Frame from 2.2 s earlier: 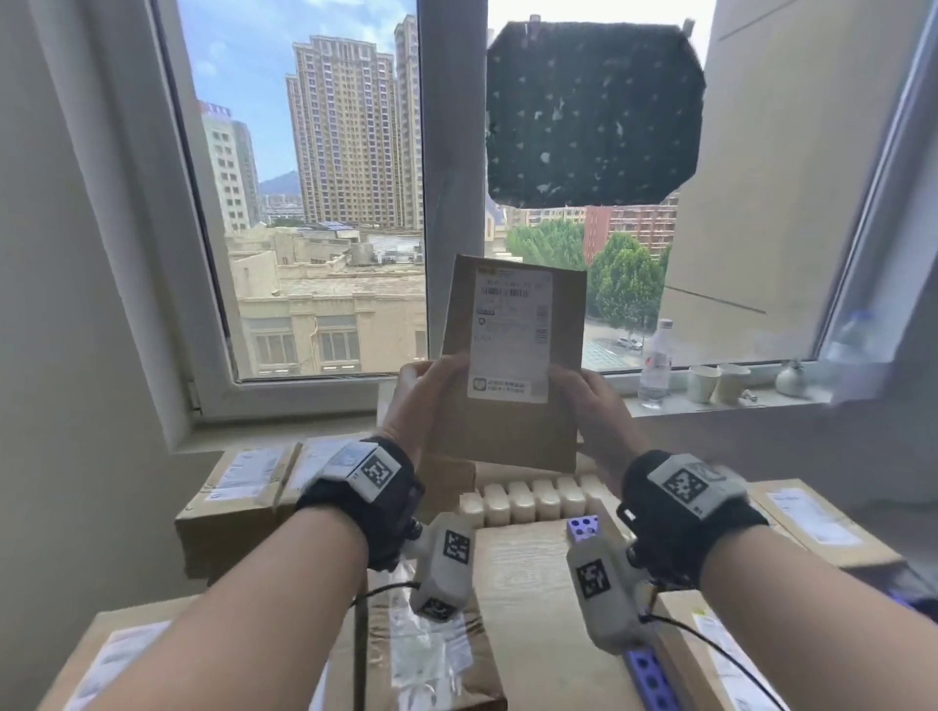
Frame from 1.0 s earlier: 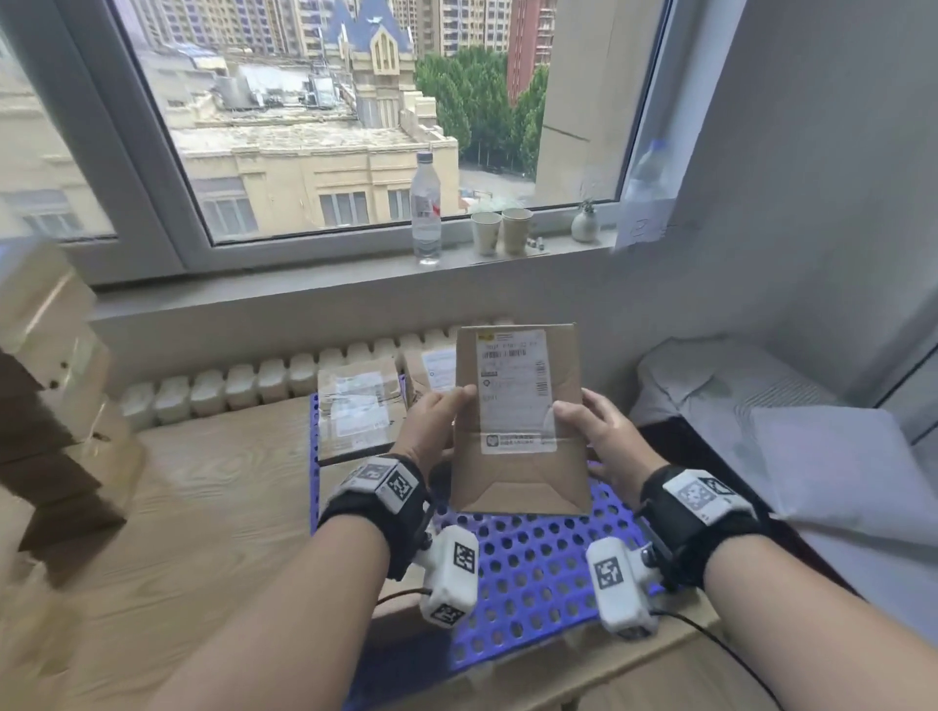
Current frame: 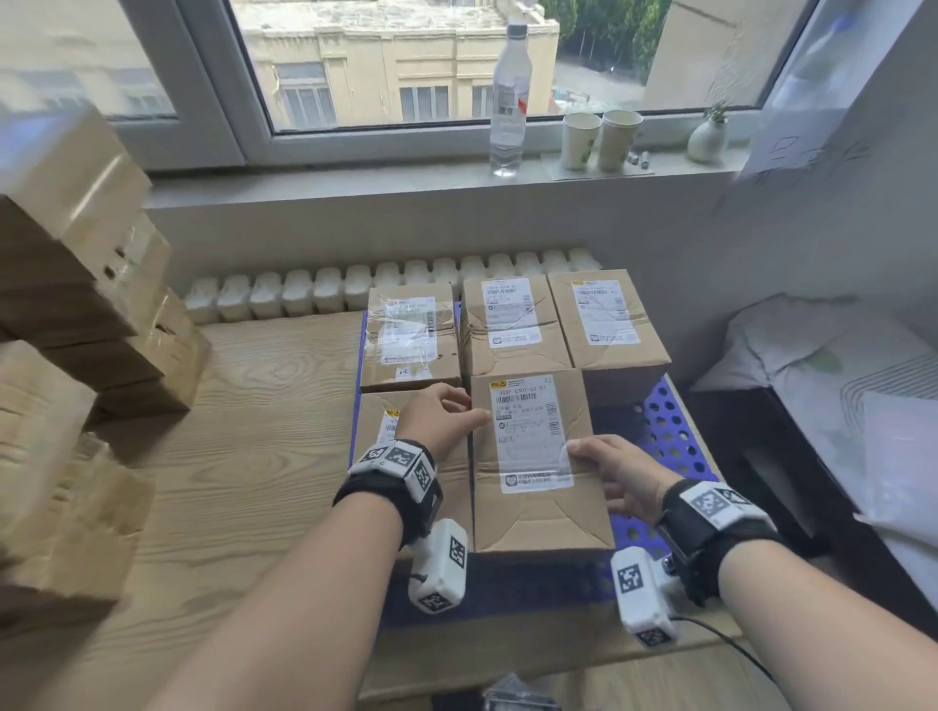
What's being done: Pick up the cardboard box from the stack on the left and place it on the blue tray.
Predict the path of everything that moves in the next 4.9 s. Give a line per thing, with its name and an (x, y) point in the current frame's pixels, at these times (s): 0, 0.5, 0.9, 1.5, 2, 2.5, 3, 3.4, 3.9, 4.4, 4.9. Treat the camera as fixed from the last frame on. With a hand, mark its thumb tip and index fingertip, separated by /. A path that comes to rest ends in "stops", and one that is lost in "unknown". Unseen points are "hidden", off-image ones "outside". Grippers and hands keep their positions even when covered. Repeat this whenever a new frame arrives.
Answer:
cardboard box with torn white label: (62, 188) (62, 188) (62, 188) (62, 188) (62, 188) (62, 188) (62, 188) (68, 195) (64, 184) (81, 156) (277, 275)
left hand: (490, 410)/(472, 401) (492, 432)/(470, 400) (493, 436)/(469, 391) (472, 409)/(457, 383) (361, 405)/(354, 385) (58, 301)/(78, 299) outside outside outside outside (74, 247)/(128, 268)
right hand: (562, 446)/(568, 450) (558, 454)/(564, 450) (544, 463)/(559, 447) (533, 418)/(538, 389) (400, 415)/(417, 404) (192, 352)/(222, 353) outside/(86, 270) outside/(72, 211) outside/(76, 196) outside/(119, 184) (227, 290)/(295, 284)

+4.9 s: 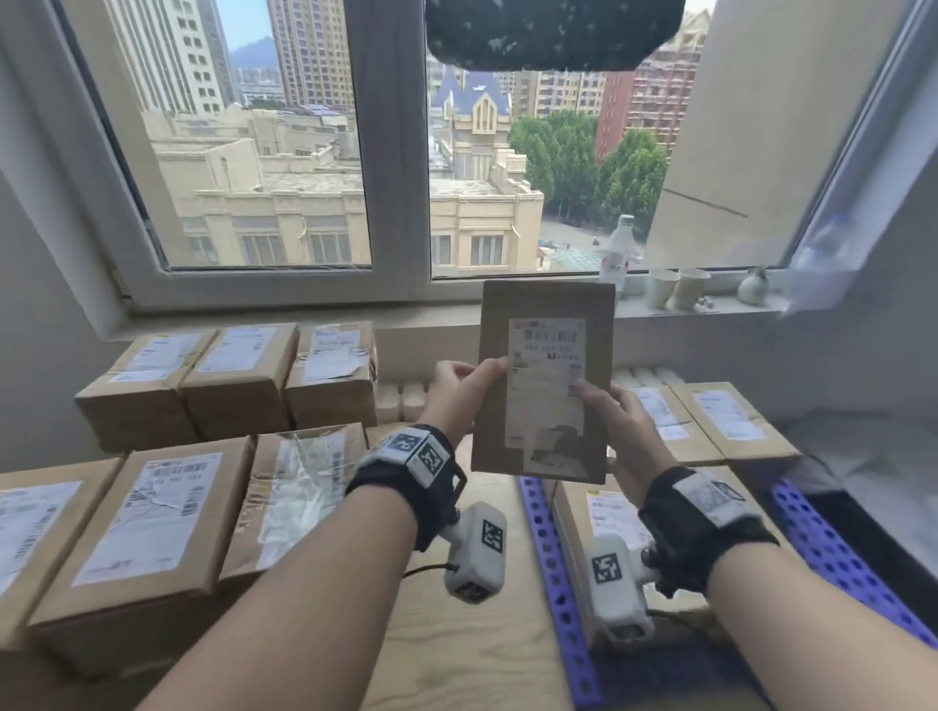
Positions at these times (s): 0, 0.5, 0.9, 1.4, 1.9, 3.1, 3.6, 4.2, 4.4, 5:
cardboard box with torn white label: (544, 378) (746, 429) (868, 452) (848, 522) (809, 525) (817, 521) stops
left hand: (510, 355)/(481, 370) (746, 409)/(682, 418) (842, 422)/(803, 448) (770, 470)/(761, 476) (775, 528)/(721, 476) (693, 514)/(667, 499) (539, 559)/(532, 551) (169, 596)/(201, 581) (57, 590)/(96, 575) outside
right hand: (577, 384)/(585, 383) (786, 428)/(772, 428) (930, 443)/(902, 447) (876, 505)/(849, 522) (824, 503)/(813, 522) (738, 505)/(727, 493) (570, 555)/(579, 571) (290, 577)/(290, 588) (164, 579)/(172, 589) outside/(20, 543)

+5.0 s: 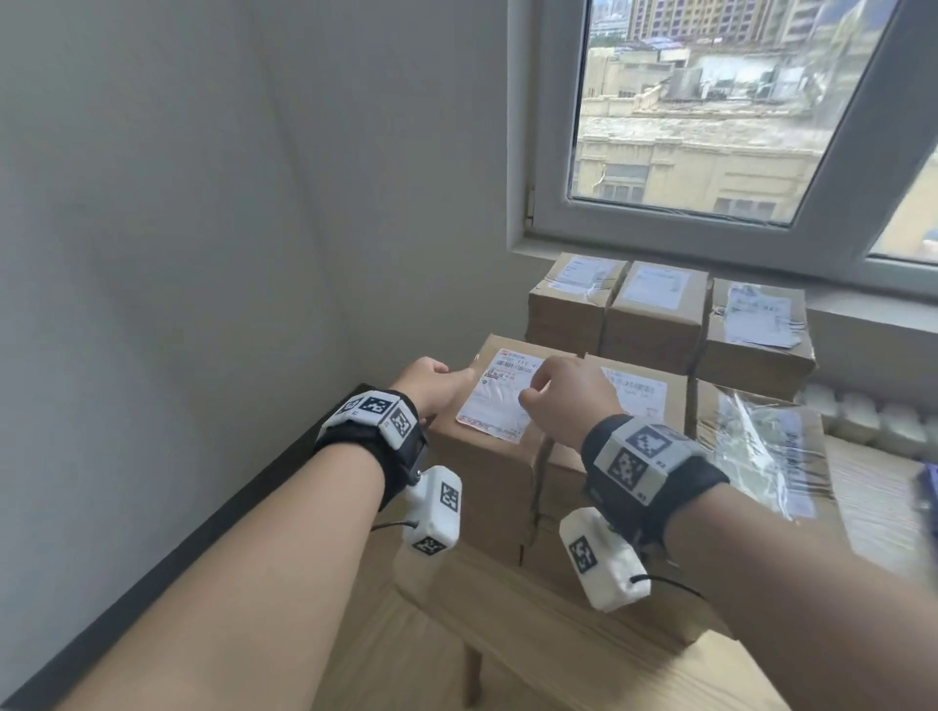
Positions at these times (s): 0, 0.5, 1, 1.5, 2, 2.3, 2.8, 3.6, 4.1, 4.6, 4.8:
cardboard box with red-marked white label: (498, 403) (505, 400) (504, 399) (480, 372) (507, 300) (588, 292) (934, 387) outside outside outside outside
left hand: (475, 367)/(458, 376) (491, 368)/(485, 403) (489, 369)/(485, 401) (464, 334)/(465, 370) (465, 243)/(482, 270) (539, 226)/(554, 250) (897, 273)/(854, 309) outside outside outside outside
right hand: (532, 385)/(534, 395) (524, 388)/(541, 373) (522, 383)/(537, 371) (509, 362)/(532, 333) (534, 304)/(579, 259) (624, 331)/(650, 296) outside outside outside outside outside

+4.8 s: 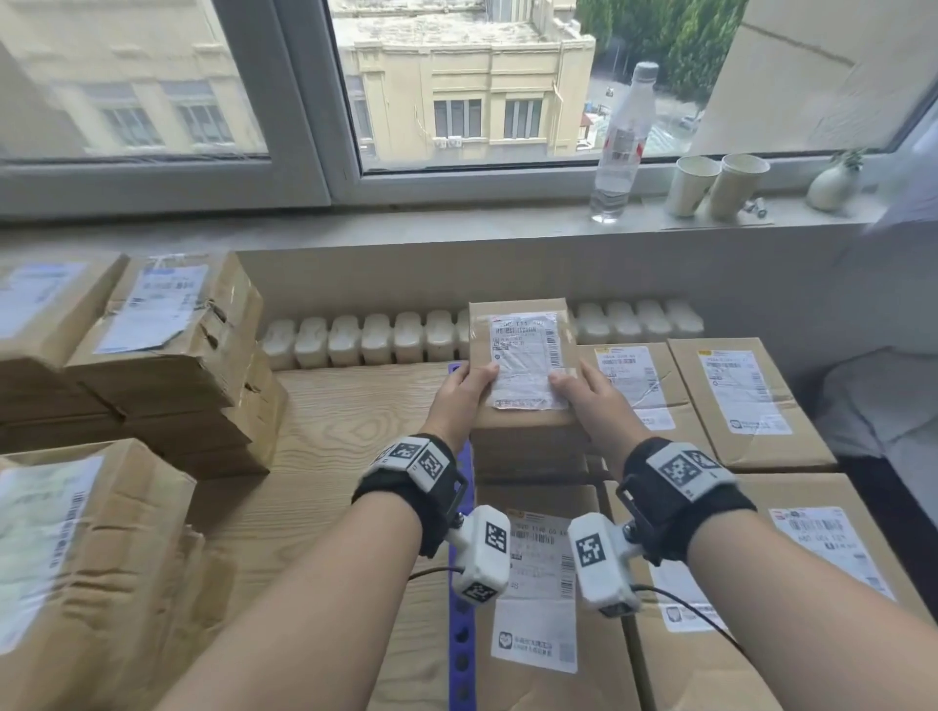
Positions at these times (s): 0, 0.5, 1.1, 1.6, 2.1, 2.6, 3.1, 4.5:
left hand: (495, 368)/(502, 371) (511, 367)/(510, 368) (493, 358)/(479, 369) (470, 503)/(451, 461) (269, 689)/(296, 634) outside outside outside
right hand: (552, 374)/(555, 362) (561, 376)/(559, 369) (569, 387)/(608, 367) (563, 536)/(580, 480) outside/(365, 637) outside outside outside

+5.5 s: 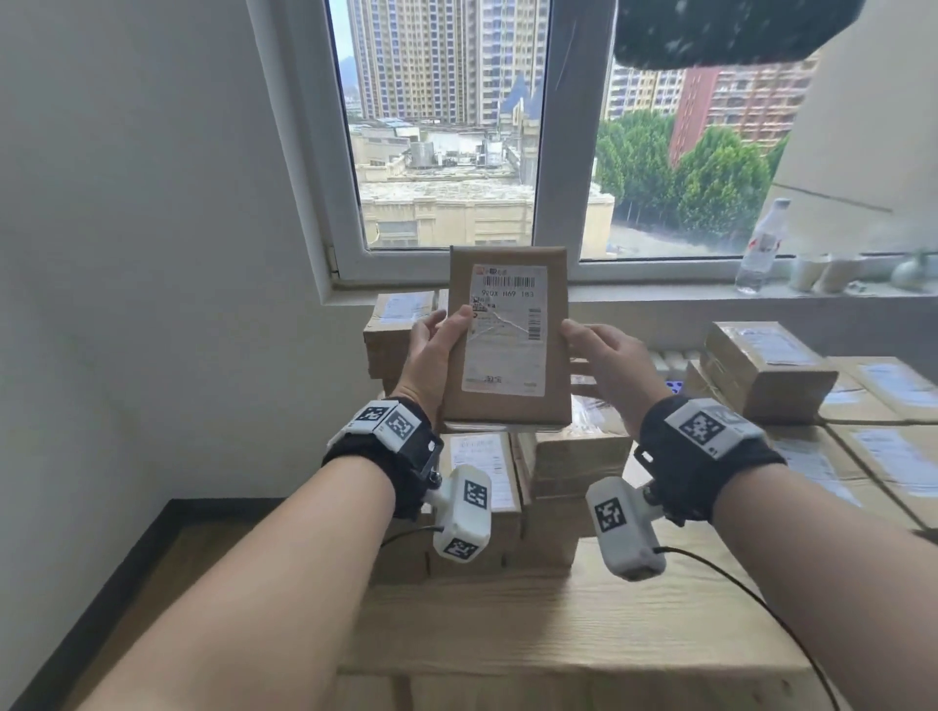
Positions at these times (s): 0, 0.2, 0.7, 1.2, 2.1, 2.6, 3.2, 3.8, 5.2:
cardboard box with creased white label: (507, 337) (571, 325) (819, 336) outside (876, 339) (846, 352) stops
left hand: (480, 307)/(460, 321) (545, 293)/(525, 307) (795, 300)/(755, 319) outside/(917, 374) (823, 320)/(807, 316) (827, 341)/(799, 324) (831, 347)/(797, 327) (828, 344)/(803, 329) (589, 416)/(574, 390)
right hand: (562, 323)/(558, 338) (626, 316)/(615, 326) (871, 335)/(838, 339) outside (909, 326)/(882, 346) (861, 345)/(843, 360) (861, 346)/(845, 371) (857, 355)/(840, 336) (658, 432)/(642, 418)

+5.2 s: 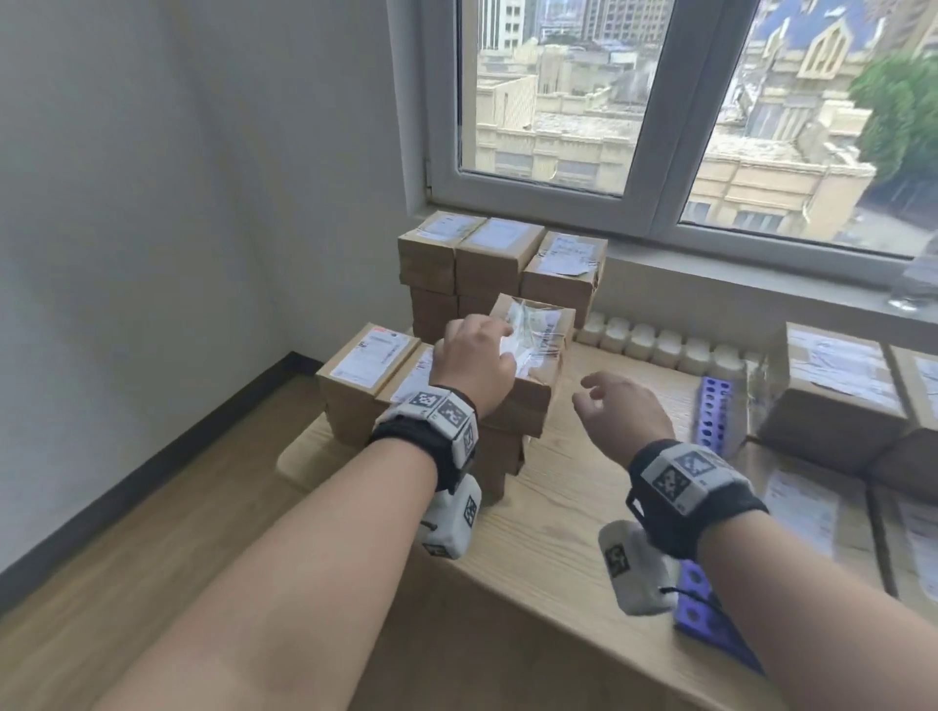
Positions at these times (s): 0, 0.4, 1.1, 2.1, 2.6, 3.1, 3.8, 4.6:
cardboard box covered in shiny tape: (528, 352) (524, 353) (534, 375) (568, 384) (665, 430) (873, 502) outside outside
left hand: (503, 350)/(509, 326) (485, 333)/(483, 313) (506, 322)/(493, 337) (520, 319)/(522, 343) (621, 368)/(623, 391) (887, 448)/(871, 486) outside outside
right hand: (576, 391)/(581, 378) (566, 353)/(571, 355) (549, 325)/(539, 362) (583, 356)/(559, 367) (696, 402)/(674, 417) outside outside outside

